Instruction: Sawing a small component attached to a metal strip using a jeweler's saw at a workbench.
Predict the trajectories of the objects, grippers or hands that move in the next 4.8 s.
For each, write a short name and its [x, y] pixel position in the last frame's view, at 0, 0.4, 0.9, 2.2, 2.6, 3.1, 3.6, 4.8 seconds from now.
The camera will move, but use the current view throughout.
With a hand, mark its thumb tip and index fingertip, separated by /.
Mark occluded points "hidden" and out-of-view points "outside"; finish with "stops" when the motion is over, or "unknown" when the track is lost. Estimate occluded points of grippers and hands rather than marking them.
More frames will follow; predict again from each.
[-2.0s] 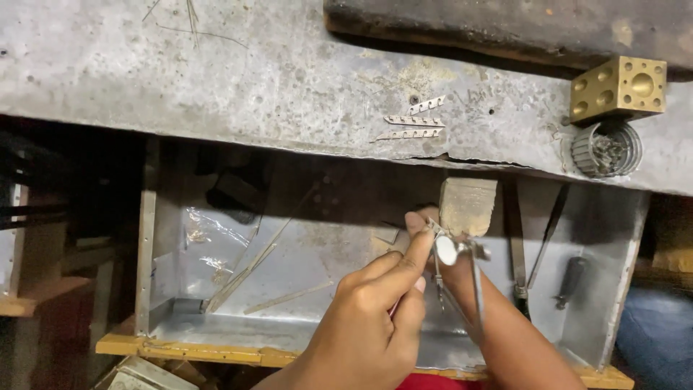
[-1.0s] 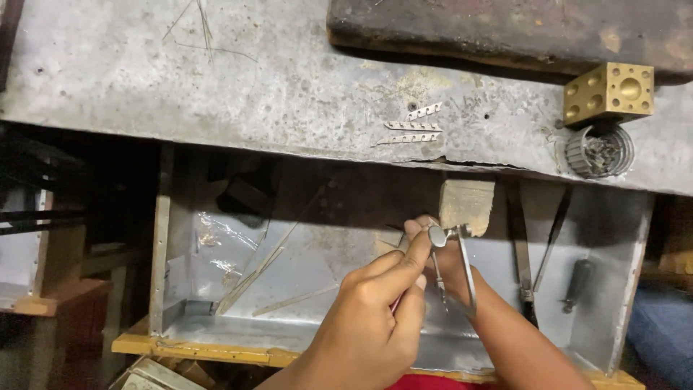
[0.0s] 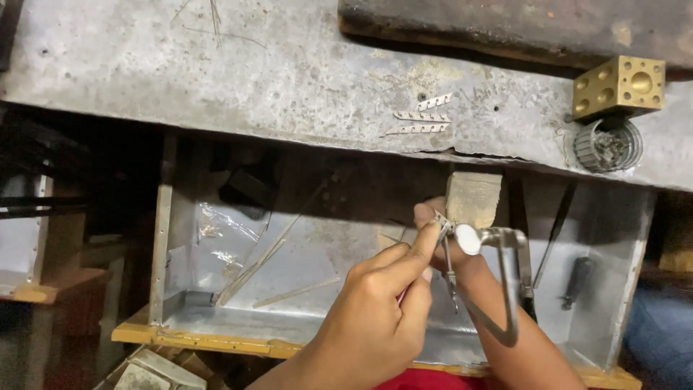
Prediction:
jeweler's saw: [499, 269] [507, 277] [516, 283] [474, 256] [474, 257] [466, 259] stops
right hand: [412, 214]/[443, 236] [419, 212]/[445, 241] [418, 212]/[449, 235] [412, 211]/[440, 236] [411, 214]/[438, 235] [411, 221]/[432, 237] [412, 222]/[439, 237] [411, 222]/[429, 244]

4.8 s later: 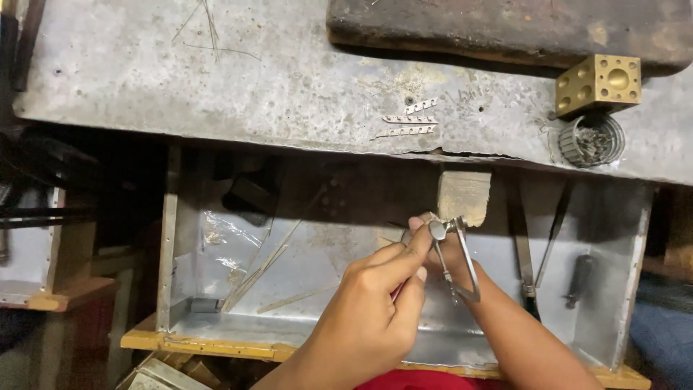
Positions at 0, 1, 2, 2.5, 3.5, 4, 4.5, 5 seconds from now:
jeweler's saw: [463, 253] [556, 303] [578, 312] [482, 262] [501, 274] [483, 268] [478, 275] [487, 280]
small metal strip with attached component: hidden [438, 250] [458, 255] [455, 245] [447, 222] stops
red-handled gripping tool: [397, 291] hidden [412, 318] [405, 296] [398, 289] stops
left hand: [417, 274]/[437, 228] [406, 293]/[436, 243] [430, 304]/[452, 256] [426, 282]/[444, 233] [421, 277]/[444, 227] [417, 276]/[445, 232] stops
right hand: [409, 220]/[428, 242] [449, 245]/[437, 244] [466, 245]/[452, 245] [420, 239]/[419, 240] [413, 228]/[441, 247] [418, 221]/[435, 237] [409, 222]/[434, 235] [411, 216]/[438, 234]

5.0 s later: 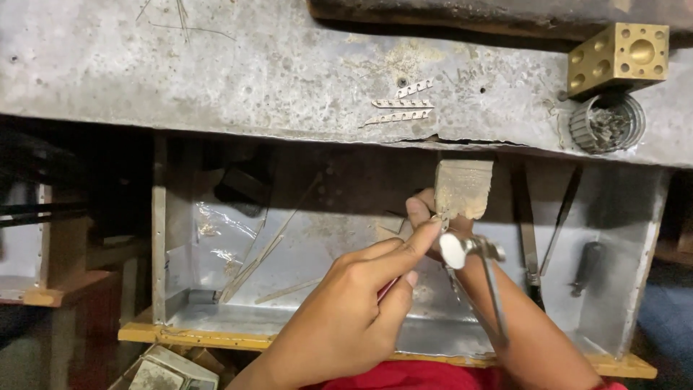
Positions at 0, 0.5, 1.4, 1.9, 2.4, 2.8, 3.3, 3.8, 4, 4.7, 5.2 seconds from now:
jeweler's saw: [487, 275] [466, 260] [497, 261] [475, 256] [493, 275] [497, 278] [463, 254] [470, 260] [493, 254] [490, 260] [495, 261]
red-handled gripping tool: [387, 289] [388, 291] hidden hidden hidden hidden hidden [391, 291] [393, 298] stops
right hand: [408, 209]/[437, 227] [406, 211]/[432, 227] [412, 209]/[436, 234] [408, 207]/[430, 228] [414, 204]/[419, 225] [415, 208]/[425, 218] [408, 208]/[426, 226] [414, 205]/[416, 220] [415, 205]/[413, 221] [421, 202]/[426, 214] [416, 198]/[414, 214]

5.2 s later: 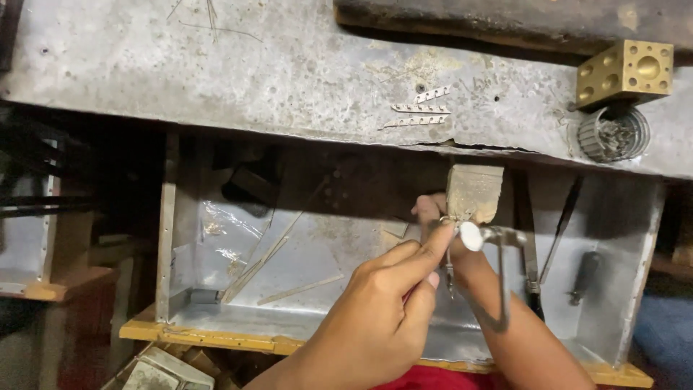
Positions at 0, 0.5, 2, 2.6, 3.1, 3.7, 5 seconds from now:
jeweler's saw: [498, 264] [476, 259] [477, 265] [467, 252] [497, 261] [510, 260] [502, 262]
left hand: [427, 278]/[453, 226] [427, 279]/[452, 231] [430, 282]/[455, 231] [430, 282]/[460, 234] [441, 280]/[454, 226] stops
right hand: [422, 201]/[419, 218] [417, 208]/[415, 221] [418, 206]/[417, 217] [417, 204]/[415, 216] [427, 205]/[445, 207] [430, 201]/[431, 220] [428, 202]/[425, 221]

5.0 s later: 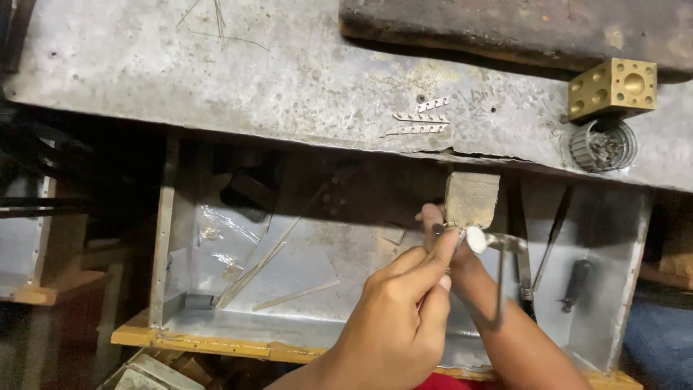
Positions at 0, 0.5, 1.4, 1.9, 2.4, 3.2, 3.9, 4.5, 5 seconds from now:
jeweler's saw: [499, 269] [491, 267] [502, 272] [510, 271] [485, 269] [578, 304] [528, 300] [488, 273] [528, 309]
small metal strip with attached component: [457, 230] [457, 231] [459, 231] [453, 227] [439, 224] [478, 232] [485, 232] [474, 224] [490, 232]
red-handled gripping tool: [421, 300] [424, 302] [416, 301] [408, 294] [403, 296] [435, 301] [436, 298] [436, 293] [432, 293]
left hand: [440, 281]/[457, 229] [442, 284]/[461, 233] [436, 283]/[449, 229] [426, 278]/[445, 226] [421, 277]/[439, 222] [450, 281]/[471, 230] stops
right hand: [426, 208]/[423, 227] [426, 209]/[425, 220] [420, 211]/[414, 226] [418, 209]/[411, 222] [422, 208]/[414, 219] [479, 229]/[456, 226] [446, 221]/[437, 224] [430, 218]/[424, 230] [449, 214]/[434, 215]

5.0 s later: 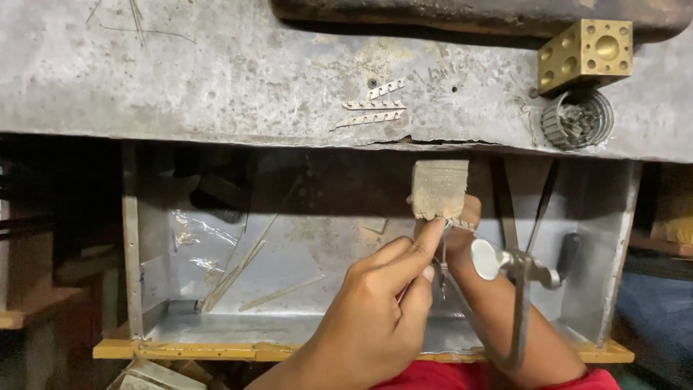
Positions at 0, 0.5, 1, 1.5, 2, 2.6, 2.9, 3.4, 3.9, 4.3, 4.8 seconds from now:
jeweler's saw: [518, 290] [474, 249] [506, 283] [511, 278] [494, 253] [518, 265] [528, 283] [479, 243] [479, 260] [493, 261] [476, 253]
small metal strip with attached component: [460, 224] [444, 220] [462, 225] [451, 225] [449, 225] [452, 226] [458, 228] [440, 227] [420, 227] [422, 224] [417, 223]
red-handled gripping tool: [403, 292] [403, 291] [404, 290] [409, 307] hidden hidden hidden hidden hidden hidden hidden
left hand: [422, 275]/[446, 219] [422, 276]/[445, 224] [421, 276]/[447, 222] [430, 283]/[448, 225] [437, 280]/[448, 224] [434, 279]/[449, 224] [435, 280]/[452, 225] [435, 280]/[450, 224] [412, 285]/[418, 227] stops
right hand: [433, 199]/[419, 200] [427, 203]/[417, 212] [419, 204]/[417, 201] [424, 198]/[417, 204] [447, 205]/[418, 200] [427, 199]/[416, 201] [415, 197]/[417, 202] [401, 204]/[399, 219] [400, 216]/[413, 219] [400, 219]/[420, 227] [403, 205]/[393, 215]

